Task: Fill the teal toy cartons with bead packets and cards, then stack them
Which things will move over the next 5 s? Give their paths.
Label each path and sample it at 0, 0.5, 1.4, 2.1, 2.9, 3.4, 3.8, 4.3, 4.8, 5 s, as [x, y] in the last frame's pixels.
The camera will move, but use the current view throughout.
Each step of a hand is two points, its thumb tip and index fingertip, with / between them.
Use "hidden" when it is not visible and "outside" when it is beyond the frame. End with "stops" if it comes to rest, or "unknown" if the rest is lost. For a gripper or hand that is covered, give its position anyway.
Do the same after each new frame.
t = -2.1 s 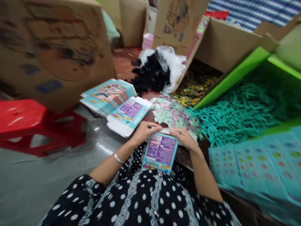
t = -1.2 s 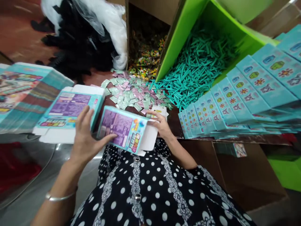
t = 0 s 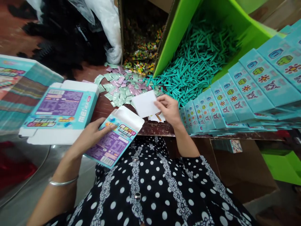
teal toy carton: [113, 139] [114, 136] [114, 135] [120, 125] [116, 129] [118, 124] [124, 127] [126, 129] [124, 125] [124, 124]
teal plastic tweezers: hidden hidden hidden [163, 90] [67, 59] [98, 64] [127, 99] hidden hidden hidden
black pegboard: hidden hidden hidden hidden [75, 64] [88, 64] [124, 93] hidden hidden hidden
left hand: [116, 125]/[111, 127] [117, 120]/[111, 125] [115, 118]/[110, 124] [117, 111]/[116, 117] [114, 111]/[116, 117] [111, 111]/[114, 115] [115, 112]/[117, 114] [118, 115]/[119, 115] [114, 114]/[117, 115] [114, 114]/[117, 115]
right hand: [153, 103]/[154, 104] [134, 104]/[137, 103] [134, 105]/[134, 102] [166, 92]/[165, 92] [70, 61]/[71, 58] [103, 75]/[100, 69] [137, 103]/[132, 102] [128, 106]/[124, 107] [143, 76]/[138, 65] [140, 75]/[140, 69]

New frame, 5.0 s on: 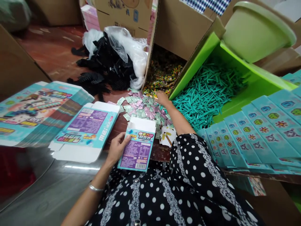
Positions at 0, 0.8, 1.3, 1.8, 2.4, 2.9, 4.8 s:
teal toy carton: [137, 147] [139, 150] [139, 153] [140, 160] [139, 170] [140, 168] hidden
clear packet of colorful beads: [155, 94] [152, 115] hidden hidden hidden hidden hidden
left hand: [131, 136]/[132, 136] [135, 138]/[135, 136] [134, 138]/[134, 136] [131, 144]/[130, 135] [136, 148]/[132, 143] [136, 148]/[137, 144] unknown
right hand: [155, 100]/[155, 94] [160, 93]/[156, 92] [139, 127]/[137, 129] [151, 142]/[147, 135] [144, 149]/[146, 145] [146, 144]/[137, 144] unknown

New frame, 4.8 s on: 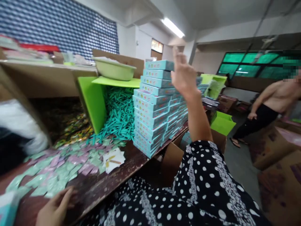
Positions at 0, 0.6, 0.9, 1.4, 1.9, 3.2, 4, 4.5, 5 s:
teal toy carton: [7, 208] outside outside outside outside outside outside outside [31, 201]
right hand: [174, 72]/[172, 55] [109, 170]/[103, 169] [110, 179]/[104, 178] [65, 212]/[56, 168] outside [77, 176]/[83, 179] [62, 190]/[63, 198] [71, 200]/[58, 206] [94, 172]/[92, 163]

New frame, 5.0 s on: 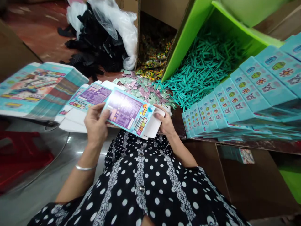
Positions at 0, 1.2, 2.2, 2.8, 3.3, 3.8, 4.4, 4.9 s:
teal toy carton: [130, 113] [120, 138] [123, 127] stops
white picture card: hidden [162, 113] [145, 93] hidden hidden hidden hidden hidden
small pastel sachet: hidden hidden hidden [151, 103] [140, 103] hidden hidden hidden
left hand: [109, 110]/[102, 103] [126, 125]/[124, 127] [126, 114]/[120, 120] [125, 112]/[119, 119] [126, 112]/[121, 119] stops
right hand: [153, 116]/[151, 106] [162, 122]/[161, 113] [150, 93]/[152, 96] [149, 105]/[152, 103] [142, 101]/[141, 103] [176, 99]/[177, 99] [139, 105]/[138, 104] [147, 76]/[145, 76]

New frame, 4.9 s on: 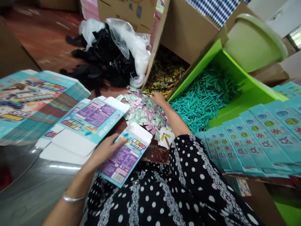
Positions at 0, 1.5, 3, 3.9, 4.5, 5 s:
teal toy carton: [125, 156] [125, 157] [137, 147] [139, 157] stops
clear packet of colorful beads: hidden [160, 85] [159, 106] hidden hidden hidden
left hand: [129, 138]/[124, 143] [129, 138]/[124, 144] [133, 137]/[128, 138] [133, 143]/[129, 142] [134, 144]/[129, 144] [126, 144]/[118, 130]
right hand: [154, 97]/[151, 96] [161, 83]/[159, 85] [179, 96]/[170, 98] [138, 128]/[141, 130] [143, 143]/[160, 142] [151, 142]/[149, 125]

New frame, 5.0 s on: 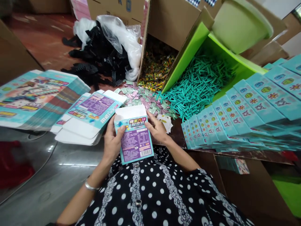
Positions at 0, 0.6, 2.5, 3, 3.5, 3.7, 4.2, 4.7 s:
teal toy carton: [135, 136] [141, 145] hidden outside hidden hidden hidden hidden
teal toy carton: [91, 113] [91, 113] [91, 113] [91, 113] [91, 110] [86, 104] [108, 125] [135, 151]
left hand: [124, 125]/[116, 115] [131, 124]/[121, 126] unknown
right hand: [145, 121]/[143, 110] [148, 125]/[152, 124] unknown

